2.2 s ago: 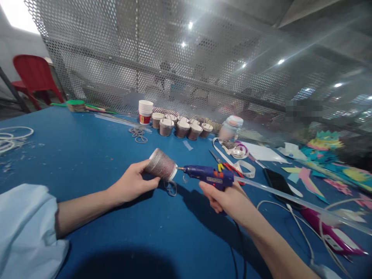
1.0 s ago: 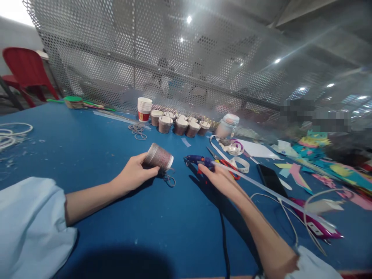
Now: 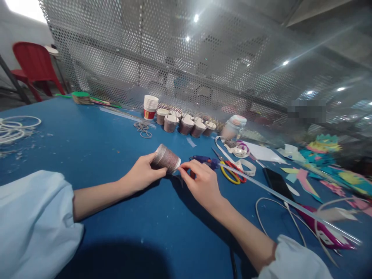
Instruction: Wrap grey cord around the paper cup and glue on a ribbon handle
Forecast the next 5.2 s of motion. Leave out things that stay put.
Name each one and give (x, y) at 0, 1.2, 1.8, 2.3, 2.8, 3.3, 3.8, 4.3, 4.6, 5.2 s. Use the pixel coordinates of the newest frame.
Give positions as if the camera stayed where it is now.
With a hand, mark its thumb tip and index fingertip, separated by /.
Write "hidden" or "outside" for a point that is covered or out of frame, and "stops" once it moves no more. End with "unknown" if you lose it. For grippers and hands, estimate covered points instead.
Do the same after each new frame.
cord-wrapped paper cup: (167, 160) (172, 167) (173, 171) (170, 175) (172, 171) (172, 170) (172, 167) (167, 160) stops
blue hot glue gun: (204, 163) (204, 163) (204, 163) (204, 163) (204, 163) (204, 163) (204, 163) (204, 163) (204, 163) (207, 172)
left hand: (166, 169)/(170, 165) (168, 178)/(175, 173) (168, 181)/(175, 178) (170, 174)/(166, 184) (170, 175)/(171, 175) (164, 179)/(171, 180) (171, 176)/(173, 173) (167, 164)/(168, 164) stops
right hand: (181, 167)/(179, 170) (188, 167)/(186, 171) (189, 173)/(187, 177) (184, 180)/(184, 184) (185, 173)/(185, 177) (186, 177)/(185, 181) (185, 178)/(185, 184) (197, 212)/(193, 215) (217, 183)/(228, 191) (199, 176)/(202, 188)

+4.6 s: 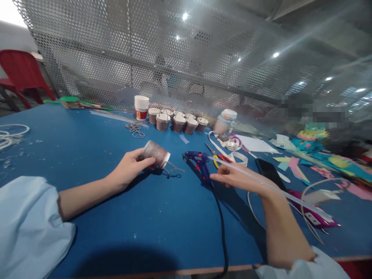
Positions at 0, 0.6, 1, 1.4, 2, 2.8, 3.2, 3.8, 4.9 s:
cord-wrapped paper cup: (156, 155) (157, 156) (158, 156) (158, 156) (158, 157) (158, 157) (158, 158) (158, 157) (159, 187)
blue hot glue gun: (198, 159) (197, 166) (195, 169) (195, 170) (196, 171) (200, 167) (202, 165) (196, 157) (196, 161)
left hand: (157, 159)/(158, 157) (158, 160)/(159, 159) (158, 160)/(159, 159) (158, 161)/(158, 162) (158, 161)/(159, 161) (158, 164)/(161, 160) (157, 164)/(160, 161) (157, 163)/(158, 159) (162, 192)/(159, 183)
right hand: (209, 176)/(221, 183) (190, 170)/(194, 181) (187, 175)/(197, 186) (187, 176)/(197, 185) (188, 177)/(198, 186) (192, 173)/(204, 184) (193, 171)/(205, 184) (193, 158)/(191, 158) (204, 212)/(204, 190)

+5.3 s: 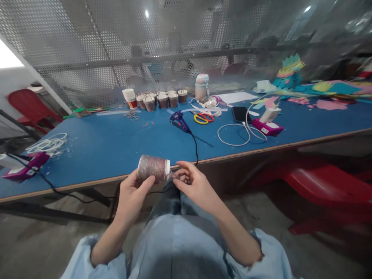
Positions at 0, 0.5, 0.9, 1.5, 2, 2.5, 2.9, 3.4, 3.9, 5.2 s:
cord-wrapped paper cup: (153, 168) (170, 184) (188, 181) (187, 170) (173, 129) (158, 126) stops
left hand: (155, 175)/(155, 170) (171, 193)/(169, 190) (191, 189)/(188, 189) (191, 178)/(187, 174) (175, 132)/(172, 137) (159, 127)/(159, 130) (157, 128)/(159, 130) (157, 131)/(159, 132) (156, 133)/(159, 135) (157, 133)/(160, 130)
right hand: (174, 180)/(174, 165) (187, 197)/(184, 185) (209, 195)/(205, 192) (206, 178)/(205, 182) (188, 138)/(186, 140) (169, 130)/(169, 131) (167, 126)/(166, 129) (166, 128)/(166, 131) (167, 128)/(168, 131) (169, 130)/(167, 128)

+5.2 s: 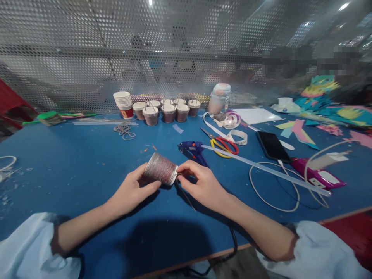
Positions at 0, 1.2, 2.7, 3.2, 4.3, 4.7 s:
cord-wrapped paper cup: (161, 170) (161, 175) (161, 177) (161, 167) (155, 162) (155, 160)
blue hot glue gun: (192, 150) (192, 150) (192, 150) (192, 150) (194, 150) (197, 168)
left hand: (160, 180)/(164, 171) (162, 184)/(164, 185) (161, 186)/(165, 185) (160, 179)/(164, 173) (156, 172)/(156, 167) (157, 170)/(157, 167)
right hand: (180, 177)/(177, 175) (179, 177)/(177, 181) (179, 175)/(180, 181) (177, 186)/(176, 177) (196, 160)/(196, 156) (192, 172)/(194, 173)

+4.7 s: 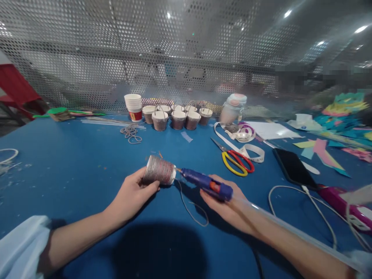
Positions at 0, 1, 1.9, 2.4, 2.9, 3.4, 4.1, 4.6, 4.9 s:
blue hot glue gun: (208, 184) (209, 193) (209, 188) (210, 192) (211, 196) (213, 190) (215, 189) (208, 201) (211, 192)
right hand: (202, 190)/(203, 191) (201, 198)/(206, 203) (203, 195)/(211, 202) (203, 198)/(210, 206) (204, 202)/(210, 209) (204, 196)/(213, 204) (206, 196)/(215, 205) (203, 207)/(208, 211) (204, 198)/(213, 205)

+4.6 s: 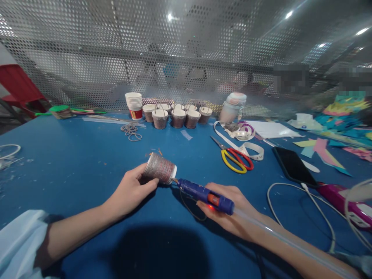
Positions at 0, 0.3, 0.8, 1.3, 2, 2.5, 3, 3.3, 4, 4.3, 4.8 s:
cord-wrapped paper cup: (160, 169) (161, 170) (161, 170) (163, 172) (156, 167) (149, 160) (150, 168) (148, 171) (148, 174) stops
blue hot glue gun: (206, 196) (209, 187) (210, 186) (205, 162) (210, 166) stops
left hand: (159, 179)/(163, 173) (160, 180)/(165, 172) (159, 180)/(164, 173) (159, 183)/(165, 174) (153, 179)/(156, 174) (148, 171)/(149, 167) (146, 177)/(146, 174) (143, 180)/(142, 178) (143, 182)/(143, 181) (145, 184)/(146, 183) (147, 184)/(146, 184)
right hand: (201, 202)/(206, 206) (202, 193)/(210, 200) (202, 192)/(213, 200) (202, 165)/(199, 167) (179, 182)/(177, 169) (166, 176)/(166, 177) (168, 170)/(165, 174) (165, 172)/(162, 176) (168, 177)/(164, 180) (169, 178)/(165, 181) (167, 179)/(165, 184)

